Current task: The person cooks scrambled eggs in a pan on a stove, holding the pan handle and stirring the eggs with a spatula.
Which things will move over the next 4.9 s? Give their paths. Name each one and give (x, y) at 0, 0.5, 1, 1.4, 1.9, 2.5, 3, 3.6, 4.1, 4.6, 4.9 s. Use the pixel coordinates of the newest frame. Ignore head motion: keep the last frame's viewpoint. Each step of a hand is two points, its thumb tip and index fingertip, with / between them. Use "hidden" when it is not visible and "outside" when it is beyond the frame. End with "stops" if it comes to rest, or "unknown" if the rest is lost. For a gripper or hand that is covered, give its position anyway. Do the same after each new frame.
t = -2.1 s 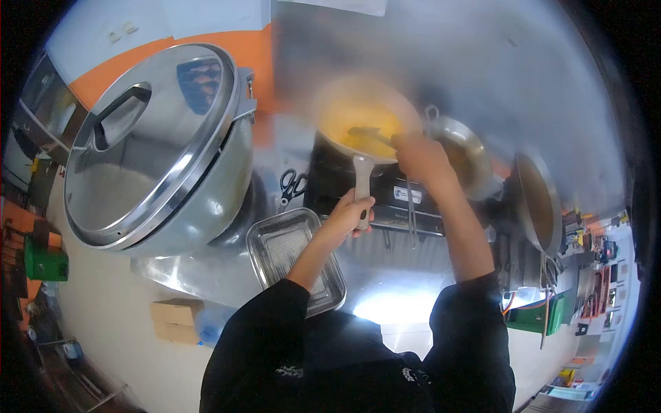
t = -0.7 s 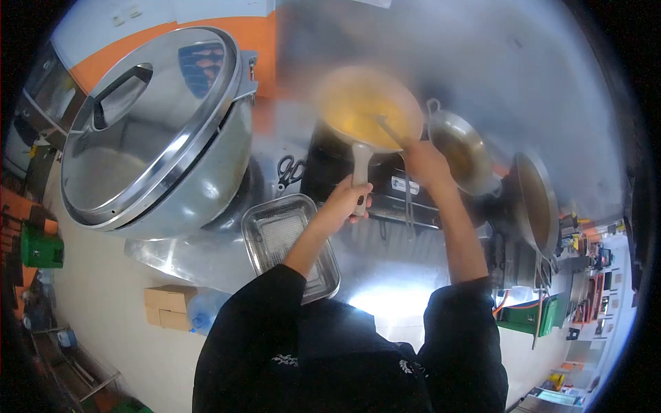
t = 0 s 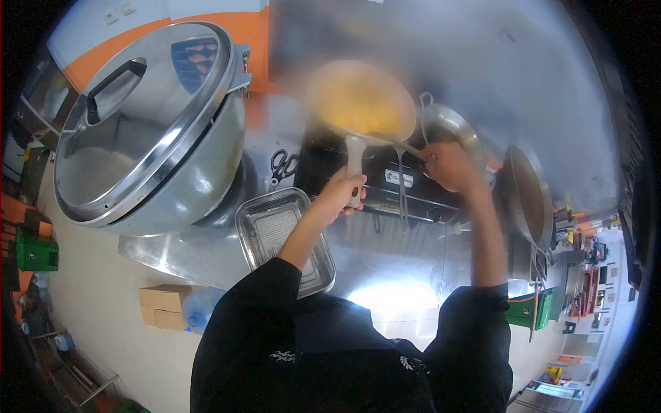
grey slotted spatula: (401, 146) (398, 121) (386, 96) (389, 98) (405, 122) (399, 142) (377, 110) (365, 104) (371, 124) (392, 136) (400, 124)
right hand: (436, 162)/(426, 158) (429, 132)/(422, 129) (410, 105)/(403, 102) (413, 110)/(405, 106) (432, 133)/(428, 132) (427, 159)/(423, 151) (395, 118)/(390, 115) (379, 110)/(371, 105) (395, 135)/(387, 129) (424, 148)/(415, 139) (444, 139)/(436, 127)

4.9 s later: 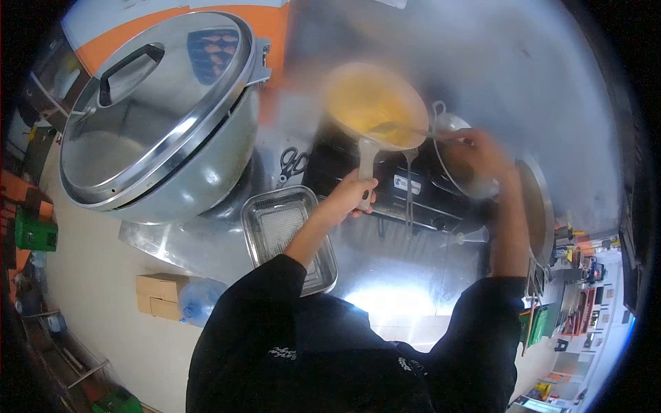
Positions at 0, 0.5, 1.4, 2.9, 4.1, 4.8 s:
grey slotted spatula: (415, 131) (420, 136) (367, 124) (417, 129) (422, 119) (414, 91)
right hand: (457, 149)/(450, 137) (473, 149)/(467, 141) (375, 139)/(378, 133) (454, 140)/(455, 135) (449, 144)/(443, 134) (443, 102)/(439, 95)

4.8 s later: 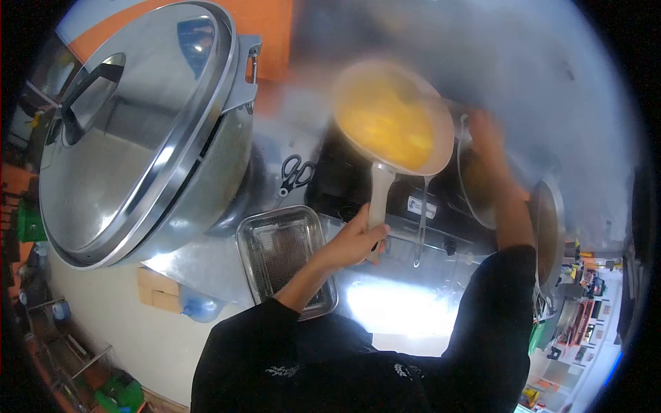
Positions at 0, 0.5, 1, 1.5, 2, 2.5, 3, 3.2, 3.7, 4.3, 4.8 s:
grey slotted spatula: (442, 101) (449, 101) (475, 140) (449, 146) (428, 135) (434, 132) (419, 161) (407, 165) (404, 150) (404, 122) (405, 107)
right hand: (474, 119)/(470, 110) (483, 117)/(479, 99) (527, 154)/(524, 148) (500, 139)/(497, 132) (478, 140)/(476, 136) (485, 138)/(482, 134) (463, 164)/(462, 157) (444, 169)/(443, 166) (441, 154)/(439, 146) (435, 124)/(433, 113) (427, 107)/(426, 94)

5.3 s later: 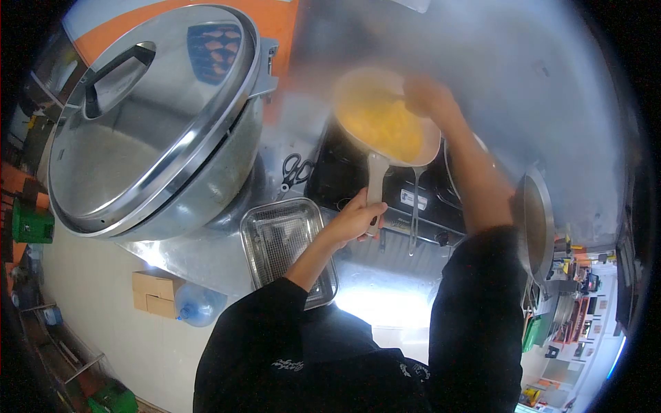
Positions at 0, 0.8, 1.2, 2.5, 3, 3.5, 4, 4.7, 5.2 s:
grey slotted spatula: (395, 97) (411, 119) (432, 133) (416, 159) (415, 149) (418, 134) (418, 122) (427, 113) (439, 130)
right hand: (412, 100)/(410, 93) (422, 136)/(422, 128) (463, 150)/(461, 147) (447, 164)/(451, 164) (448, 155)/(449, 155) (447, 141)/(444, 140) (436, 129)/(437, 130) (442, 119)/(439, 116) (461, 141)/(461, 137)

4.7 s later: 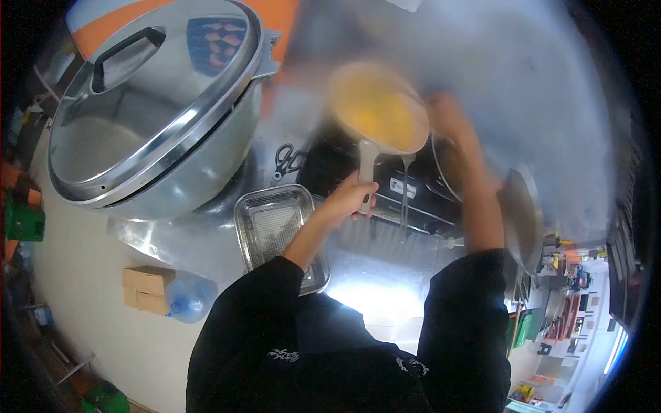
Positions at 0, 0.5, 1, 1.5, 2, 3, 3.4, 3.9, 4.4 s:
grey slotted spatula: (415, 101) (426, 116) (424, 146) (414, 147) (416, 134) (394, 104) (413, 107) (429, 125) (403, 146)
right hand: (429, 106)/(426, 104) (447, 126)/(447, 123) (466, 152)/(469, 152) (441, 155)/(441, 155) (440, 142)/(441, 142) (400, 119)/(402, 113) (428, 117)/(426, 113) (456, 139)/(456, 137) (427, 153)/(428, 153)

